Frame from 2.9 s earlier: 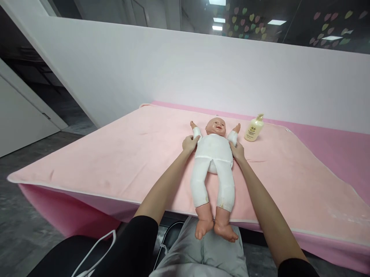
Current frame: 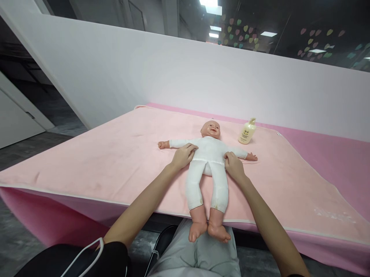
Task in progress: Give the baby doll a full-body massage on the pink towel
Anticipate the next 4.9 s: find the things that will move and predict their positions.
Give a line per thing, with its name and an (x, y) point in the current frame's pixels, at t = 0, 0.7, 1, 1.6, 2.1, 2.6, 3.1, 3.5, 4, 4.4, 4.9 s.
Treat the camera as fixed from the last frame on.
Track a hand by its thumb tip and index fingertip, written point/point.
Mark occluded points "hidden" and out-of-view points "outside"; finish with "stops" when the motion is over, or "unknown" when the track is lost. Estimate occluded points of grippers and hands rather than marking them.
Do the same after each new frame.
left hand: (193, 151)/(198, 149) (193, 151)/(198, 149) (193, 151)/(198, 149) (192, 153)/(197, 150) (193, 221)/(191, 198) (191, 211)/(168, 196) (179, 192)/(168, 182) (198, 155)/(190, 145) (170, 176)/(159, 167) (178, 182)/(166, 172) (210, 161)/(201, 150)
right hand: (228, 160)/(223, 159) (246, 150)/(244, 151) (244, 147)/(245, 147) (245, 149)/(248, 147) (247, 146)/(243, 146) (244, 147)/(246, 146) (240, 146)/(243, 143) (220, 151)/(217, 142) (236, 142)/(237, 141) (234, 144)/(238, 141) (224, 152)/(219, 142)

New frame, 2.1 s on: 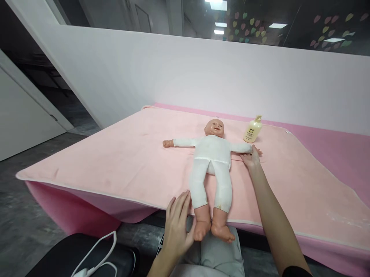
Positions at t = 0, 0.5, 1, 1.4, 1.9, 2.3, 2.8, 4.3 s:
left hand: (196, 219)/(193, 196) (194, 210)/(171, 194) (182, 190)/(171, 180) (201, 153)/(193, 144) (173, 174)/(162, 165) (181, 180)/(169, 170) (213, 160)/(204, 148) (188, 209)/(175, 196)
right hand: (253, 144)/(248, 144) (250, 146)/(251, 144) (245, 144)/(248, 141) (224, 150)/(221, 141) (241, 141)/(242, 139) (239, 142)/(243, 140) (228, 150)/(223, 141) (239, 145)/(241, 145)

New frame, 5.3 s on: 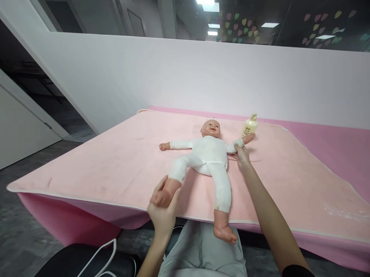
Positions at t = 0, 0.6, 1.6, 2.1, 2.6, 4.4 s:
left hand: (180, 188)/(168, 178) (203, 158)/(198, 146) (196, 168)/(187, 155) (202, 165)/(194, 152) (184, 183)/(172, 171) unknown
right hand: (234, 145)/(236, 143) (226, 152)/(220, 144) (225, 150)/(222, 144) (227, 152)/(223, 143) (235, 144)/(235, 142) (228, 212)/(227, 202)

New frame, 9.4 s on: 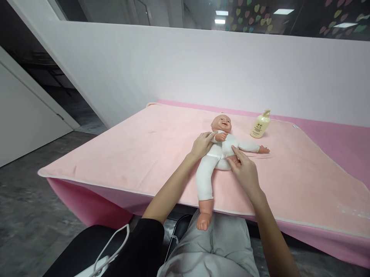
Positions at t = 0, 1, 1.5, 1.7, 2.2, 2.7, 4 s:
left hand: (212, 142)/(218, 132) (211, 142)/(216, 131) (200, 134)/(197, 130) (201, 133)/(198, 129) (210, 140)/(212, 129) (200, 131)/(198, 128) (184, 135)/(179, 130)
right hand: (230, 158)/(231, 146) (226, 154)/(228, 149) (249, 208)/(254, 200) (249, 195)/(253, 185) (232, 157)/(234, 151) (248, 198)/(254, 189) (248, 211)/(255, 201)

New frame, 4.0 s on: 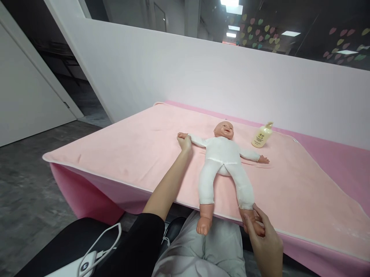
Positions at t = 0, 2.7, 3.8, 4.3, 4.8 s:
left hand: (188, 137)/(184, 132) (216, 144)/(215, 140) (259, 146)/(262, 146) (260, 147)/(262, 148) (256, 148)/(258, 146)
right hand: (245, 217)/(252, 208) (266, 154)/(266, 152) (258, 151)/(260, 148) (262, 148)/(260, 147) (266, 150)/(260, 150)

